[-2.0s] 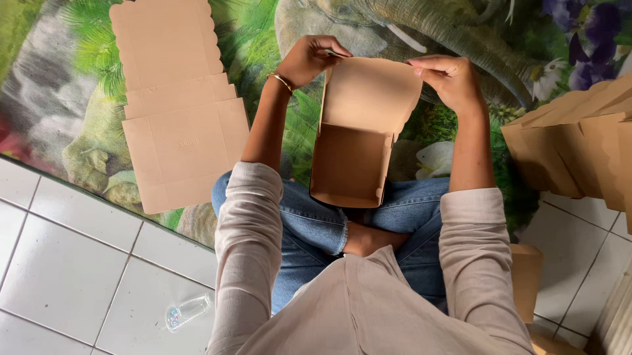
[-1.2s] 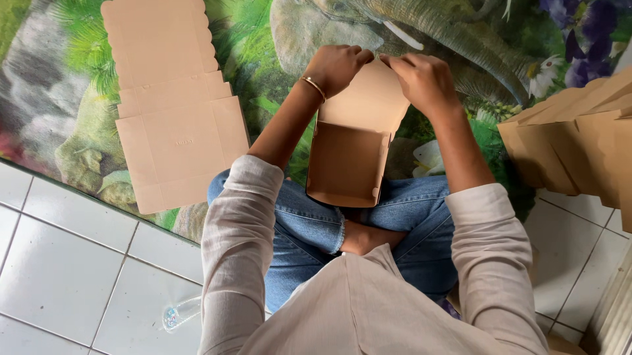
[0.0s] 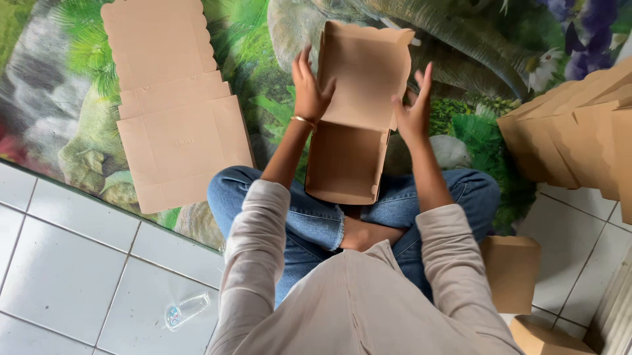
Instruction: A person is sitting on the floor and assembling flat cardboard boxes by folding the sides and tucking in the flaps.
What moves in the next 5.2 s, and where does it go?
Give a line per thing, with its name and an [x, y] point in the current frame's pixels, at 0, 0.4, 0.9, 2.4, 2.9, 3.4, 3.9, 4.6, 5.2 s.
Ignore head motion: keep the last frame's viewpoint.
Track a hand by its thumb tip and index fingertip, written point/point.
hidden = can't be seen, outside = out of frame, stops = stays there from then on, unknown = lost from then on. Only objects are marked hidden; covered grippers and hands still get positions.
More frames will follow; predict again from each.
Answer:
brown cardboard box with scalloped lid: [355, 118] [361, 109] [286, 221] [287, 239] [289, 240] [294, 240] [290, 238] stops
left hand: [335, 79]/[306, 47] [323, 91]/[325, 81] [233, 191]/[232, 173] [370, 201]/[370, 208] [359, 186]/[357, 190] [365, 169]/[359, 172] [363, 195]/[362, 198] [365, 197]/[364, 198] [364, 185]/[363, 184]
right hand: [396, 96]/[431, 66] [399, 98]/[403, 89] [366, 169]/[378, 142] [378, 189]/[372, 187] [373, 186]/[371, 182] [368, 172]/[363, 171] [372, 183]/[369, 185] [369, 184]/[366, 187] [373, 179]/[367, 183]

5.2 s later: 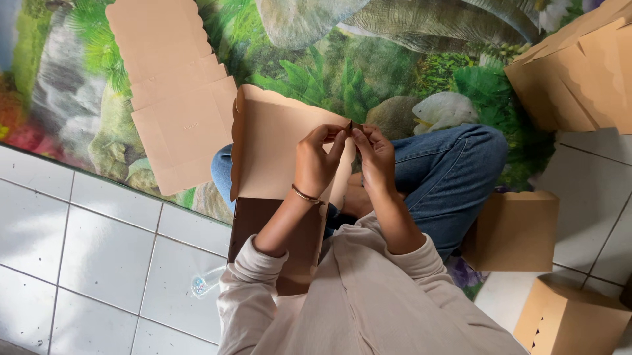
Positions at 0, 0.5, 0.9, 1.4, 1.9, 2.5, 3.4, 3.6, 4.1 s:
brown cardboard box with scalloped lid: [278, 187] [278, 187] [276, 187] [278, 187] [281, 188] [281, 185] [286, 185] [286, 185] [343, 166]
left hand: [344, 132]/[344, 132] [345, 137]/[344, 138] [343, 136]/[346, 134] [347, 139]/[346, 138] [351, 143]/[350, 137] [359, 139]/[358, 137] [359, 144]/[359, 145] [356, 142]/[357, 143] [322, 88]/[275, 37]
right hand: [355, 128]/[351, 134] [353, 131]/[348, 136] [356, 134]/[351, 138] [362, 139]/[358, 140] [365, 143]/[361, 144] [362, 145]/[364, 148] [367, 142]/[363, 150] [354, 141]/[363, 155] [429, 107]/[434, 114]

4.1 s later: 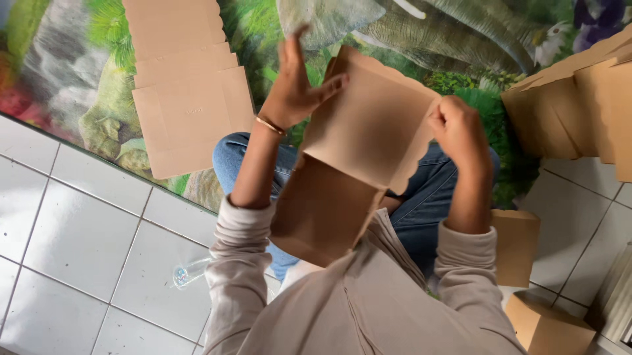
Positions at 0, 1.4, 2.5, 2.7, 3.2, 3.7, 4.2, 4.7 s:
brown cardboard box with scalloped lid: [351, 163] [350, 176] [346, 176] [345, 176] [346, 176] [344, 175] [346, 176] [351, 176]
left hand: [349, 80]/[309, 26] [335, 93]/[340, 95] [340, 103]/[341, 107] [339, 104]/[338, 109] [342, 105]/[343, 110] [343, 105]/[342, 107] [344, 107]/[343, 112] [349, 111]/[348, 113]
right hand: [440, 114]/[445, 121] [352, 100]/[351, 98] [353, 107]/[352, 104] [353, 109]/[352, 107] [357, 112]/[357, 112] [355, 112]/[354, 110] [358, 112]/[357, 110] [361, 112]/[362, 111]

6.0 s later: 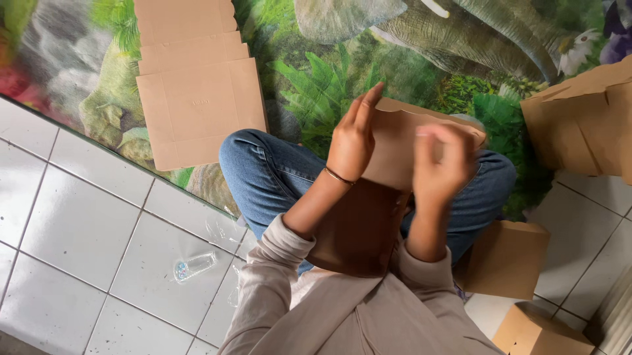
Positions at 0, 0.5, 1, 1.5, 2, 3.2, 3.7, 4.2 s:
brown cardboard box with scalloped lid: [383, 179] [398, 91] [382, 105] [393, 89] [379, 105] [379, 98] [379, 89] [385, 92]
left hand: [368, 111]/[382, 83] [361, 46]/[371, 15] [320, 107]/[338, 83] [338, 63]/[343, 50] [315, 66]/[325, 87] [343, 105]/[320, 116] [341, 102]/[329, 110] [333, 99]/[337, 108]
right hand: [424, 128]/[426, 128] [469, 73]/[467, 50] [402, 141]/[408, 122] [452, 83]/[456, 47] [392, 162]/[398, 130] [395, 140]/[416, 119] [399, 126]/[414, 117] [404, 122]/[404, 116]

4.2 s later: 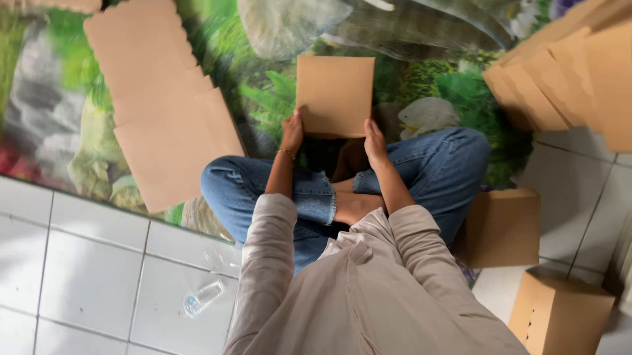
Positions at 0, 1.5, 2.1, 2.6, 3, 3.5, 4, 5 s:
brown cardboard box with scalloped lid: [335, 96] [597, 255] outside stops
flat scalloped cardboard box blank: [163, 104] [163, 104] [163, 104] [449, 58] outside outside [278, 42] [400, 76]
stack of flat cardboard box blanks: [163, 104] [163, 104] [163, 104] [163, 104] [163, 104] [163, 104] [163, 104] [204, 128]
left hand: [297, 110]/[304, 118] [545, 225]/[533, 219] [463, 219]/[472, 210] [348, 114]/[354, 115] [323, 67]/[337, 61] [334, 54]/[334, 42] [266, 107]/[256, 84] [282, 160]/[284, 153]
right hand: [367, 118]/[367, 112] [569, 291]/[550, 285] [471, 264]/[481, 258] [377, 131]/[386, 115] [367, 54]/[374, 24] [351, 50]/[359, 13] [319, 82]/[308, 73] [426, 154]/[412, 140]

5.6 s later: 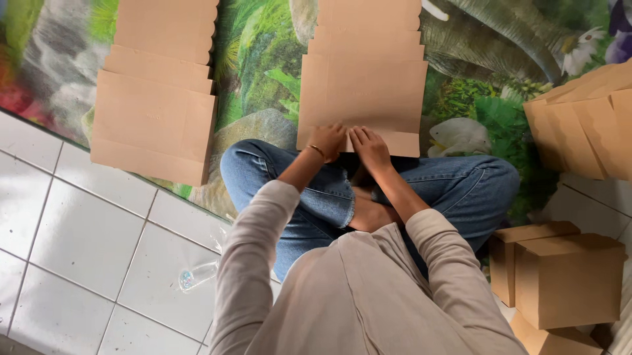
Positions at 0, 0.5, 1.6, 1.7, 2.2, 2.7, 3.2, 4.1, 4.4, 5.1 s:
flat scalloped cardboard box blank: [364, 69] [366, 57] [363, 47] [361, 55] [371, 57] [366, 42] [372, 45] [371, 59] [399, 39] [383, 77]
left hand: [338, 157]/[346, 129] [340, 129]/[343, 127] [336, 115]/[323, 110] [338, 95]/[335, 94] [316, 65]/[331, 77] [324, 69]/[317, 75] [344, 82]/[327, 58] [316, 81]/[303, 83] [307, 52]/[301, 45] [321, 134]/[322, 96]
right hand: [354, 143]/[350, 131] [382, 128]/[388, 132] [375, 129]/[377, 126] [372, 139]/[375, 137] [405, 70]/[422, 50] [391, 18]/outside [358, 76]/[367, 56] [418, 79]/[439, 73] [443, 88]/[453, 78] [338, 130]/[331, 119]

